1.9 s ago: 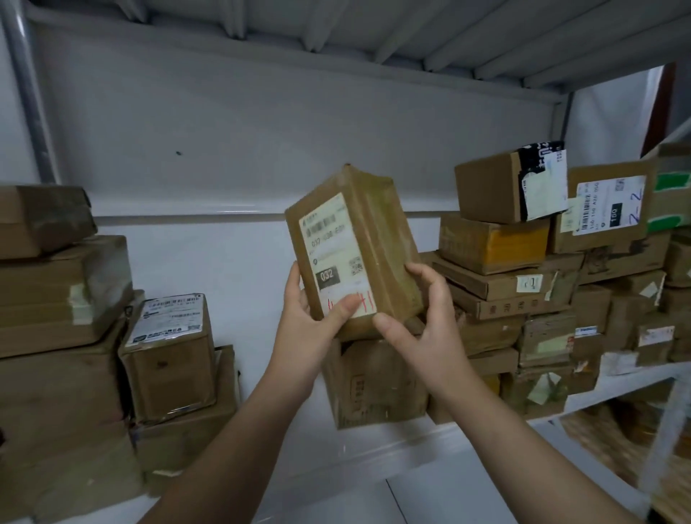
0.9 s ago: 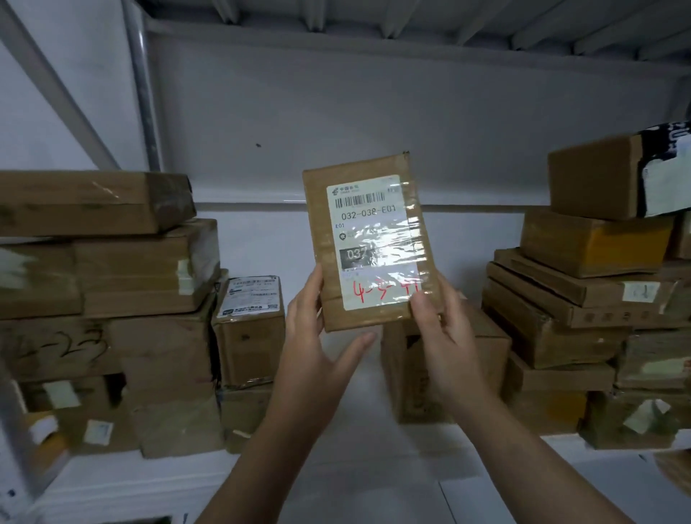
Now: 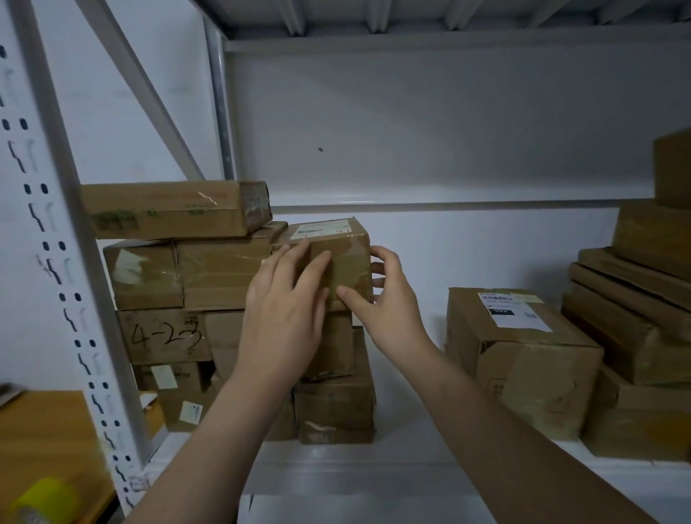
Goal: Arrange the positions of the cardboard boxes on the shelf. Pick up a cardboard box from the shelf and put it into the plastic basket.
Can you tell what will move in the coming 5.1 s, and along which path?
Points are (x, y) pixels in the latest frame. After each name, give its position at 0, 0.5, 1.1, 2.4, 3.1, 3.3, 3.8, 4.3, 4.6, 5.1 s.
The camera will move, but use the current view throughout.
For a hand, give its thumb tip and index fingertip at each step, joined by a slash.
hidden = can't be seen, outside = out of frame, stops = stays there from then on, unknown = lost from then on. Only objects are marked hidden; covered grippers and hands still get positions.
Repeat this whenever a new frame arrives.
cardboard box with 032 label and yellow sticky note: (520, 357) (520, 357) (520, 357) (563, 425) outside outside hidden hidden hidden hidden
left hand: (322, 292)/(319, 256) (333, 304)/(326, 266) (451, 347)/(445, 316) (508, 442)/(458, 407) outside/(403, 471) outside/(424, 522) outside unknown
right hand: (335, 286)/(362, 247) (363, 299)/(377, 254) (472, 334)/(478, 292) (581, 442)/(586, 392) outside outside outside unknown

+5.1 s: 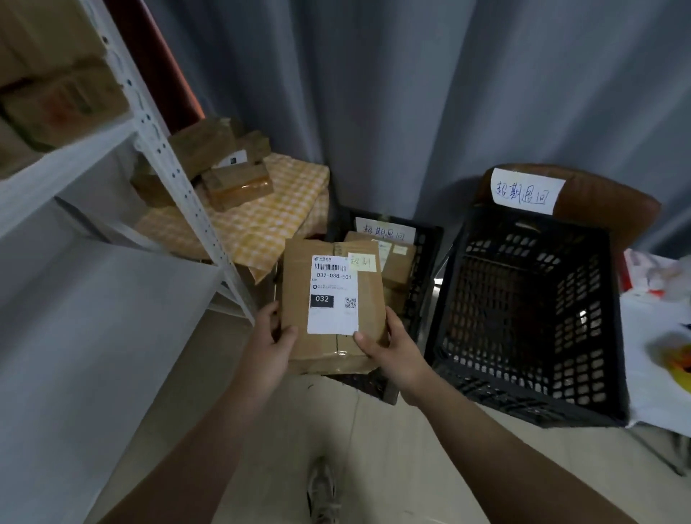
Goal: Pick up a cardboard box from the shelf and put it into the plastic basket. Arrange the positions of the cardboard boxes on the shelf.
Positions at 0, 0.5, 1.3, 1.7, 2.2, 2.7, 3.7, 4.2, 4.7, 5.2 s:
cardboard box with 032 label and yellow sticky note: (333, 306) (357, 273) (350, 280) (370, 301) (381, 315) (384, 314) (414, 303) hidden hidden hidden
left hand: (295, 323)/(284, 298) (356, 282)/(321, 248) (341, 280)/(315, 266) (359, 287)/(349, 283) (364, 304)/(358, 291) (365, 302)/(363, 293) (167, 193)/(149, 169) unknown
right hand: (353, 333)/(378, 299) (391, 282)/(395, 262) (381, 275)/(381, 265) (382, 309)/(407, 289) (387, 308)/(407, 295) (389, 300)/(402, 277) (244, 162)/(239, 148) unknown

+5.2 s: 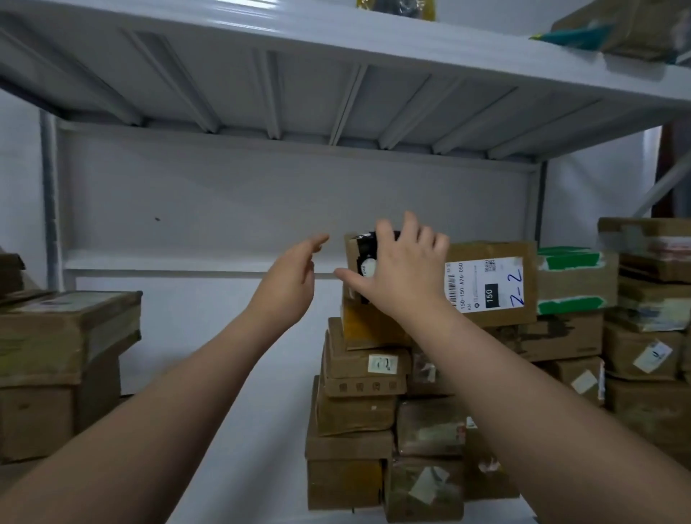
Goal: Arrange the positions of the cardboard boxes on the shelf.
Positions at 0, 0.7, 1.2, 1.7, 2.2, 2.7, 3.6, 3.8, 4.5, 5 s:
small cardboard box with black tape: (369, 263) (248, 290) (196, 305) (176, 388) (145, 486) (135, 464) (137, 456) stops
small cardboard box with orange tape: (370, 324) (370, 324) (370, 324) (370, 324) (370, 324) (370, 324) (370, 324) (376, 311) (359, 279) (333, 284)
left hand: (310, 259)/(324, 229) (225, 279)/(224, 271) (166, 291)/(180, 287) (149, 384)/(166, 364) (109, 521)/(120, 507) outside/(78, 477) (287, 384)/(294, 351) (346, 328)/(341, 285) (329, 328)/(329, 296) (292, 330)/(271, 290)
right hand: (340, 264)/(382, 221) (235, 350)/(208, 339) (202, 328)/(209, 293) (186, 383)/(201, 350) (152, 520)/(173, 465) (140, 488)/(165, 440) (335, 377)/(342, 343) (379, 337)/(396, 299) (372, 316)/(384, 305) (337, 327)/(359, 280)

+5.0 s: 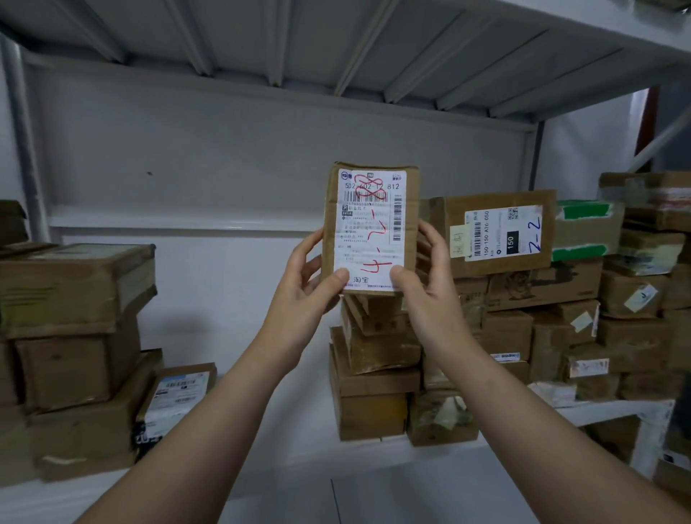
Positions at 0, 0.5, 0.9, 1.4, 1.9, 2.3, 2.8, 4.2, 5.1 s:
small cardboard box with orange tape: (370, 229) (342, 235) (248, 331) (194, 374) (183, 351) (181, 364) (166, 361) (172, 372) (172, 372)
flat Happy New Year cardboard box: (378, 303) (378, 303) (378, 303) (378, 303) (378, 303) (378, 303) (378, 303) (386, 288) (345, 313)
left hand: (349, 268)/(326, 229) (320, 286)/(295, 239) (214, 388)/(198, 345) (151, 434)/(148, 386) (129, 391)/(139, 355) (133, 401)/(143, 375) (164, 401)/(179, 371) (363, 344)/(359, 318) (272, 330)/(254, 292)
right hand: (390, 264)/(414, 218) (365, 272)/(384, 224) (265, 364)/(275, 316) (200, 389)/(217, 362) (186, 383)/(190, 346) (194, 376)/(193, 345) (227, 369)/(220, 337) (425, 302)/(427, 283) (423, 331)/(430, 301)

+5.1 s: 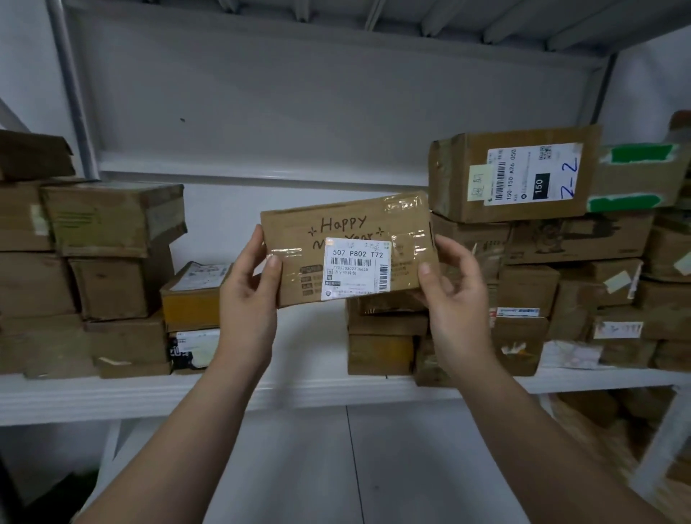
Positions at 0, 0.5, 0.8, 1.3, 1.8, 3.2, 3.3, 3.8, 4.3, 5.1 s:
flat Happy New Year cardboard box: (349, 248) (351, 258) (338, 270) (258, 288) (243, 294) (200, 267) (184, 271) stops
flat cardboard box with phone case drawing: (389, 297) (389, 297) (389, 297) (389, 297) (389, 297) (389, 297) (389, 297) (389, 297) (395, 251) (338, 257)
left hand: (274, 257)/(258, 220) (276, 262)/(261, 228) (258, 273)/(249, 237) (188, 315)/(181, 294) (181, 351)/(186, 312) (186, 300)/(189, 277) (207, 300)/(211, 278) (375, 296)/(376, 250) (373, 277)/(381, 260) (336, 327)/(313, 261)
right hand: (422, 267)/(434, 238) (424, 286)/(439, 257) (407, 287)/(420, 268) (297, 266)/(319, 246) (258, 271)/(279, 264) (233, 294)/(228, 273) (256, 293)/(251, 275) (412, 289)/(412, 271) (444, 270)/(443, 261) (346, 289)/(385, 267)

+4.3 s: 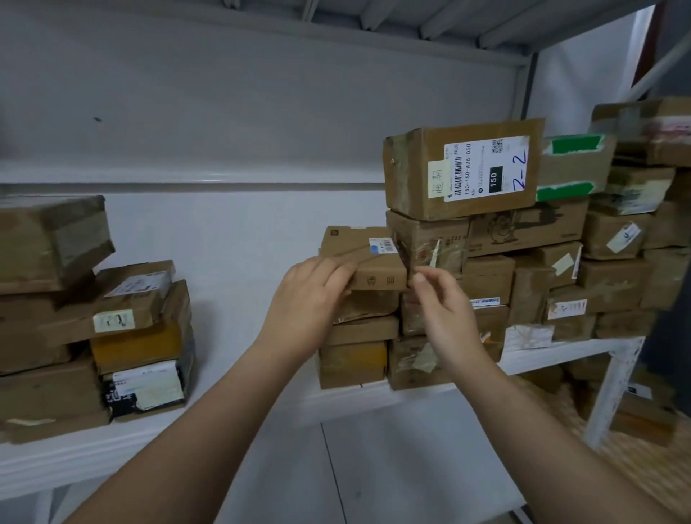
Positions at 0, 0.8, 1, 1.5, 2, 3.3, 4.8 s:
flat cardboard box with phone case drawing: (364, 257) (304, 267) (313, 269) (311, 281) (258, 331) (134, 272) (109, 284)
left hand: (342, 286)/(348, 266) (307, 348)/(274, 277) (289, 352)/(273, 293) (258, 345)/(252, 293) (151, 315)/(152, 296) (65, 301)/(39, 211) (92, 270)/(94, 229)
right hand: (415, 272)/(412, 262) (315, 304)/(353, 274) (321, 306)/(355, 265) (370, 285)/(394, 254) (339, 285)/(339, 273) (180, 251)/(188, 236) (170, 289)/(178, 277)

